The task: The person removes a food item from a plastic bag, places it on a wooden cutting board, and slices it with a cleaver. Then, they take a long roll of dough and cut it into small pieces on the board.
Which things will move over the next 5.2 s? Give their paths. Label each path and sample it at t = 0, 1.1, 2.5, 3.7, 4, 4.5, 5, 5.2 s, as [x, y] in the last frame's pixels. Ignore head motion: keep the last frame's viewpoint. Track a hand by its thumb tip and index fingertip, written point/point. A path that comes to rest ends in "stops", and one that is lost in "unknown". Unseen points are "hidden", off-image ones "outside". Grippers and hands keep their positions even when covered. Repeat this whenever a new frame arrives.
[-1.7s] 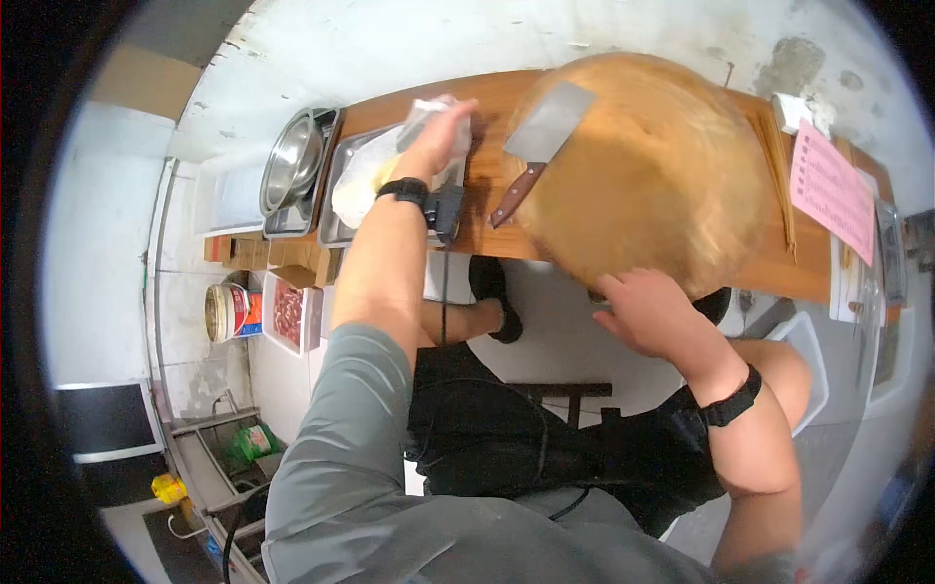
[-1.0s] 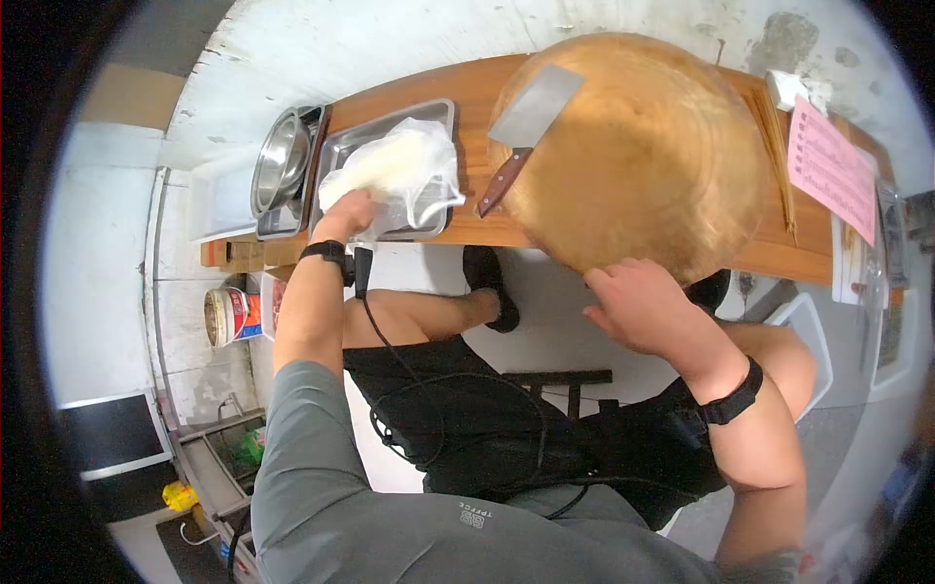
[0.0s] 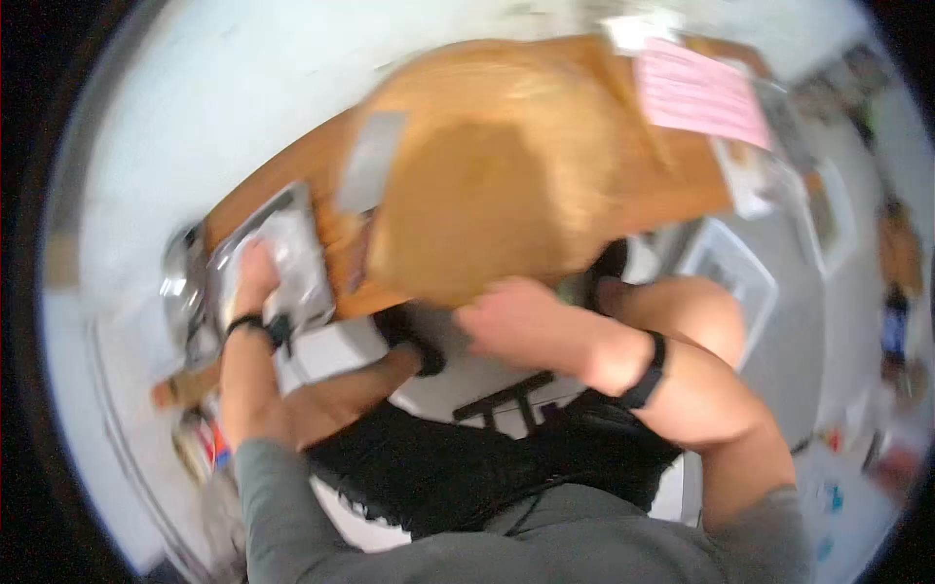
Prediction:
white plastic bag of food: [280, 266] [262, 262] [265, 280] [263, 272] stops
left hand: [268, 262]/[268, 243] [221, 265]/[233, 255] [242, 301]/[238, 302] [242, 299]/[244, 302] [243, 300]/[245, 302] [243, 292]/[244, 295] stops
right hand: [478, 353]/[486, 329] [486, 350]/[479, 339] [493, 350]/[483, 340] [501, 362]/[489, 346] [495, 356]/[487, 342] stops

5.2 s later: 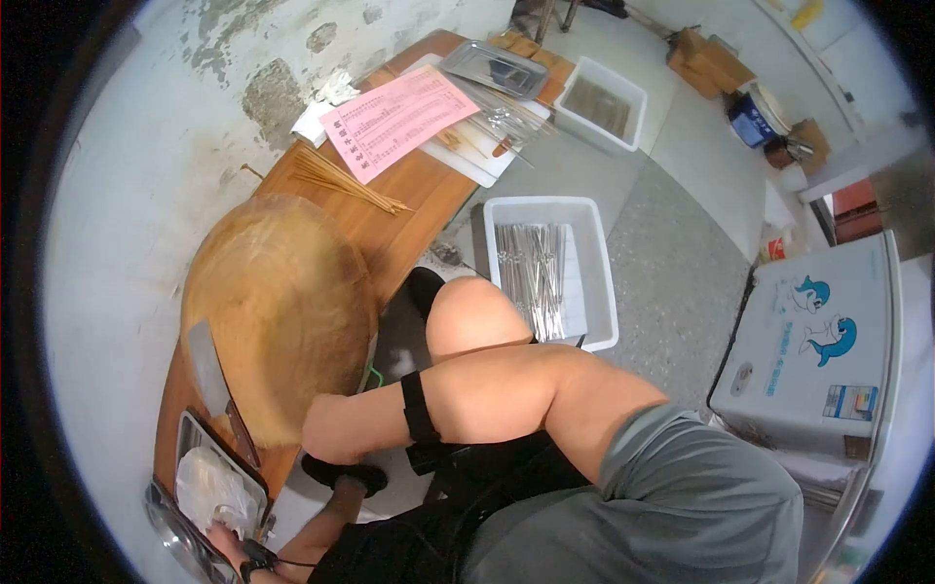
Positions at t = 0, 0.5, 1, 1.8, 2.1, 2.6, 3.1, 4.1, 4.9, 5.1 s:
long pale dough roll: hidden hidden hidden hidden hidden hidden [174, 562] [225, 390] [260, 404] [260, 404]
left hand: [210, 517]/[214, 516] [208, 513]/[215, 521] [198, 514]/[199, 524] [206, 481]/[203, 479] [212, 465]/[207, 459] [215, 490]/[207, 480] unknown
right hand: [350, 450]/[339, 445] [346, 450]/[338, 445] [339, 457]/[337, 441] [332, 463]/[319, 445] [329, 464]/[316, 447] [326, 463]/[314, 446] [326, 460]/[316, 440] [325, 451]/[320, 429] [331, 439]/[322, 419] [314, 426]/[299, 403]

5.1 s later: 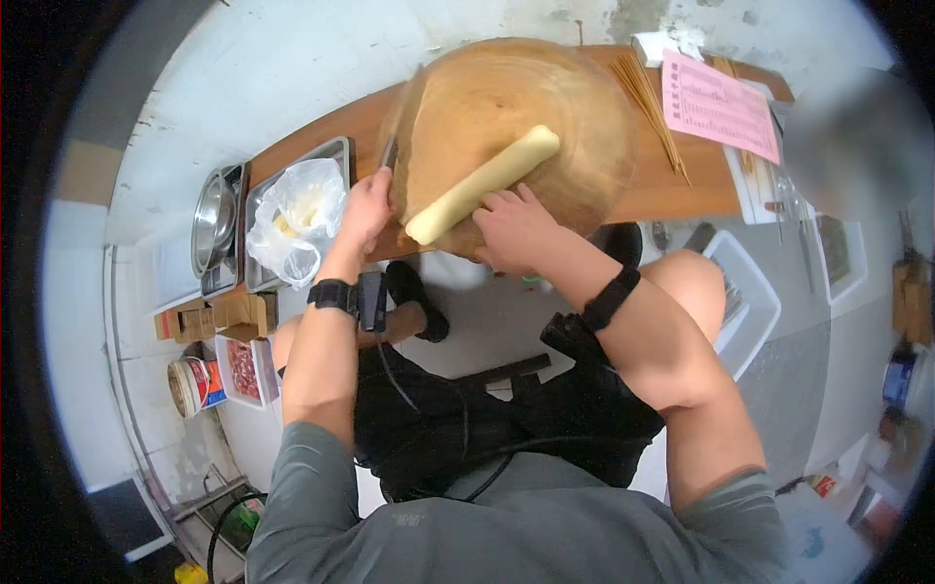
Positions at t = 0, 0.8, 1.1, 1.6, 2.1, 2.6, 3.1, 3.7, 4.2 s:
long pale dough roll: [482, 184] [482, 184] [489, 163] [479, 171] [469, 172] [469, 171] [469, 174] [468, 176] [461, 176]
cleaver with wooden handle: [405, 121] [583, 111] [627, 107] [607, 123] [598, 189] [594, 155] stops
left hand: [388, 172]/[391, 192] [537, 216]/[528, 185] [471, 208]/[456, 170] [445, 207]/[441, 167] [420, 210]/[416, 181] [498, 187]/[493, 149] [496, 181]/[500, 152] [509, 187]/[504, 162] [423, 180]/[402, 150]
right hand: [482, 247]/[488, 219] [550, 156]/[549, 157] [614, 151]/[611, 157] [622, 177]/[623, 178] [609, 250]/[617, 240] [613, 221]/[620, 208] [546, 313]/[515, 266] [604, 571]/[597, 554] [620, 241]/[624, 217]

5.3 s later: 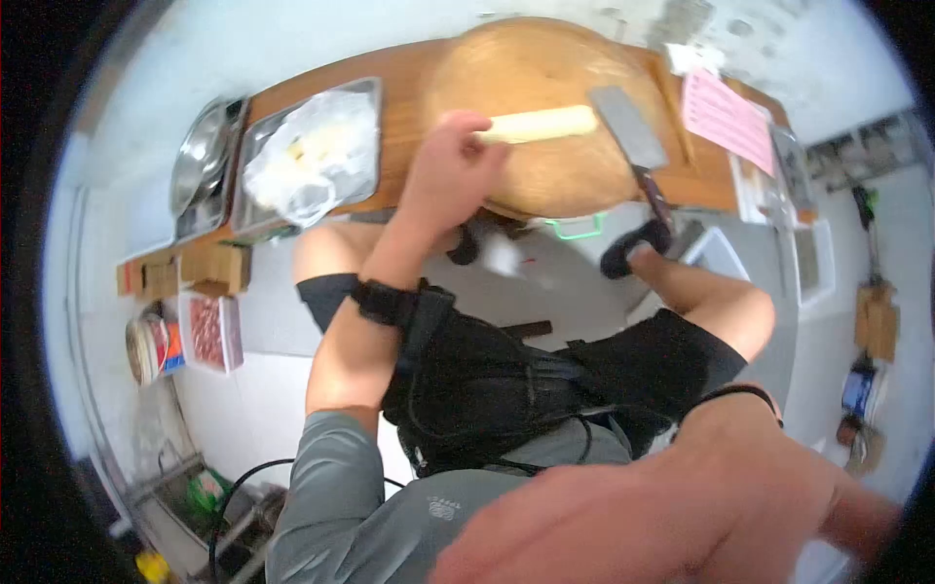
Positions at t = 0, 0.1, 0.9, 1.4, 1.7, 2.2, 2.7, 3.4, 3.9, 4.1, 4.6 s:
left hand: [502, 149]/[489, 126] [505, 149]/[492, 128] [465, 133]/[454, 121] [445, 110]/[439, 98] [426, 87]/[425, 76] [188, 126]/[190, 114] [71, 350]/[71, 347] unknown

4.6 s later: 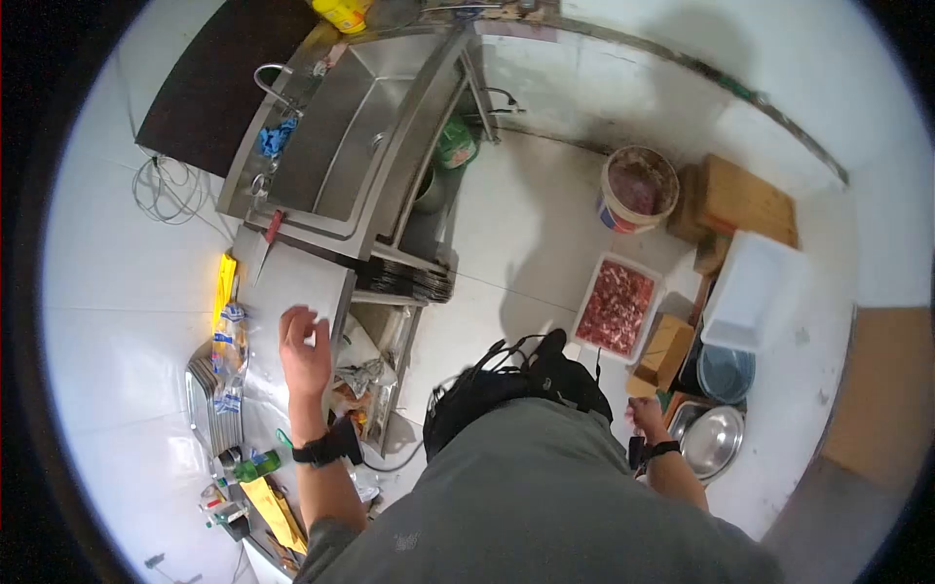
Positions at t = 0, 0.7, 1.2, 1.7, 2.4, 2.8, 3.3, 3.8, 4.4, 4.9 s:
left hand: [319, 324]/[313, 316] [463, 54]/[461, 49] [655, 12]/[661, 6] [718, 51]/[725, 51] [691, 67]/[700, 69] [685, 89]/[692, 91] [695, 128]/[701, 132] [676, 121]/[682, 126] [627, 155]/[636, 163] [644, 242]/[654, 248]
right hand: [628, 399]/[627, 405] [629, 300]/[625, 309] [605, 278]/[599, 283] [456, 250]/[447, 258] [437, 205]/[437, 204] [452, 197]/[452, 194] [440, 165]/[440, 163] [457, 157]/[457, 155] [442, 159]/[444, 157] [422, 227]/[424, 222]

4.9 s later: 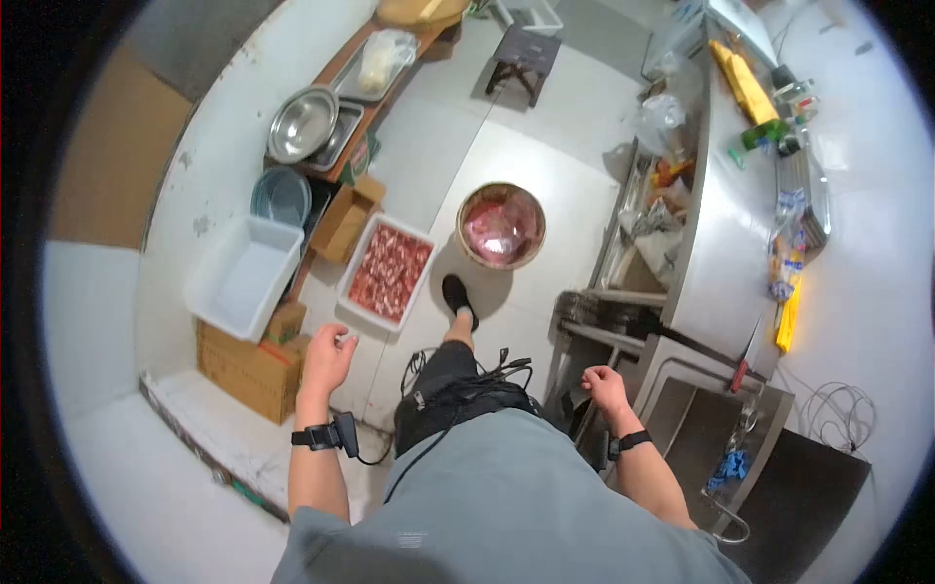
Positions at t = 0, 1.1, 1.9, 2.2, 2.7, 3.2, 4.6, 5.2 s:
left hand: [354, 338]/[343, 331] [388, 84]/[378, 86] outside outside outside outside outside outside
right hand: [588, 371]/[585, 375] [610, 195]/[611, 205] [604, 65]/[608, 77] outside outside outside outside/[494, 3] outside

